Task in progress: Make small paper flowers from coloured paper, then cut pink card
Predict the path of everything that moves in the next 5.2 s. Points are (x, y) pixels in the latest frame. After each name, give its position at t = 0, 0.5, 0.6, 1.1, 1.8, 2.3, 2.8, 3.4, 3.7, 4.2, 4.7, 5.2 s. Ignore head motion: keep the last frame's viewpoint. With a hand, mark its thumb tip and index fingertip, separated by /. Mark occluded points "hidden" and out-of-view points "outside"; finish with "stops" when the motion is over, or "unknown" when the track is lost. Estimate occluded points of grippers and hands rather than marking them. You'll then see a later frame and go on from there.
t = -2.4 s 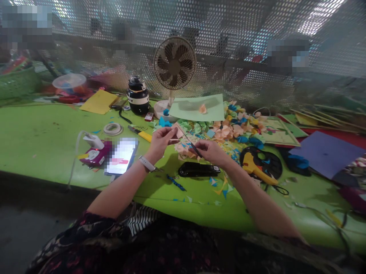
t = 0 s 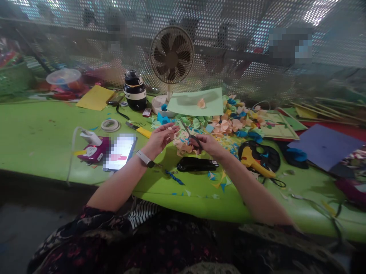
black-handled scissors: (190, 135) (194, 132) (194, 132) (199, 126) (202, 124) (198, 127) (198, 124) (198, 125) (198, 125) (196, 126) stops
small folded peach paper piece: (177, 129) (181, 132) (182, 132) (186, 136) (190, 135) (189, 139) (191, 141) (191, 141) (190, 140) (188, 138) (187, 136) (185, 135)
left hand: (174, 130)/(173, 124) (184, 150)/(182, 148) (183, 152)/(183, 150) (189, 138)/(184, 137) (190, 139)/(184, 134) (192, 144)/(187, 138) (191, 140)/(191, 144) (191, 141)/(190, 143) (190, 140)/(188, 141) (188, 137)/(187, 138) (188, 135)/(187, 136) (186, 134)/(184, 135)
right hand: (187, 140)/(191, 145) (190, 138)/(195, 142) (189, 139)/(195, 143) (195, 129)/(195, 136) (193, 134)/(197, 131) (196, 134)/(208, 111) (196, 132)/(211, 109) (196, 133)/(208, 110) (195, 133)/(206, 110) (195, 135)/(202, 113) stops

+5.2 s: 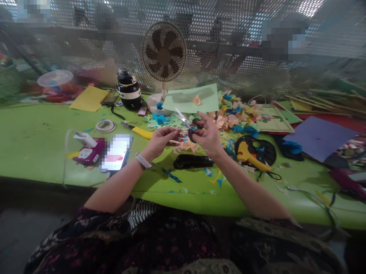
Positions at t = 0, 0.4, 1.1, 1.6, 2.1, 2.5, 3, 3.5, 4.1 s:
small folded peach paper piece: (180, 132) (181, 133) (180, 130) (183, 133) (182, 134) (183, 141) (186, 145) (185, 141) (184, 134)
left hand: (181, 131)/(179, 133) (183, 133)/(180, 134) (179, 130)/(177, 131) (184, 134)/(182, 134) (183, 133)/(182, 138) (186, 141)/(183, 143) (188, 148)/(186, 148) (186, 145)/(183, 145) (183, 136)/(180, 136)
right hand: (188, 133)/(196, 111) (188, 133)/(196, 112) (191, 131)/(193, 119) (188, 134)/(194, 116) (190, 139)/(190, 118) stops

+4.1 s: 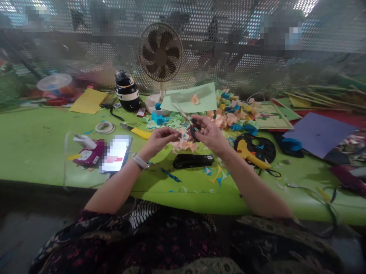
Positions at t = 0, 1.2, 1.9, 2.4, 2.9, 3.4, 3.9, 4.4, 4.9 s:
black-handled scissors: (189, 122) (184, 135) (183, 135) (182, 135) stops
small folded peach paper piece: (181, 133) (167, 120) (165, 118) (165, 118) (164, 118) (162, 117) stops
left hand: (181, 135)/(178, 135) (169, 123)/(168, 123) (167, 120)/(166, 122) (167, 120)/(166, 122) (167, 120)/(166, 122) (164, 119)/(164, 121) (163, 119)/(162, 122) stops
right hand: (187, 133)/(189, 118) (181, 142)/(180, 136) (179, 142)/(180, 137) (178, 143)/(180, 138) stops

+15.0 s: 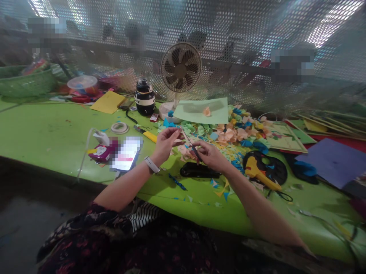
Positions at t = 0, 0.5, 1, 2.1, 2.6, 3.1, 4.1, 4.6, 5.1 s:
black-handled scissors: (192, 145) (192, 145) (192, 146) (213, 144) (213, 148) hidden hidden hidden hidden
small folded peach paper piece: (182, 131) (182, 132) (182, 132) (184, 137) (190, 142) (196, 145) (197, 152) (197, 147) (195, 145)
left hand: (183, 129)/(179, 132) (183, 130)/(180, 133) (183, 130)/(180, 133) (182, 136)/(180, 132) (189, 146)/(190, 132) (194, 154)/(193, 144) (192, 159)/(193, 157) (195, 157)/(195, 149) (195, 150)/(188, 149)
right hand: (188, 153)/(190, 150) (188, 152)/(190, 150) (188, 153)/(191, 150) (215, 150)/(219, 147) (209, 143)/(210, 141) (197, 144)/(199, 146) (204, 156)/(200, 153) (203, 149)/(201, 150) (198, 148)/(199, 147)

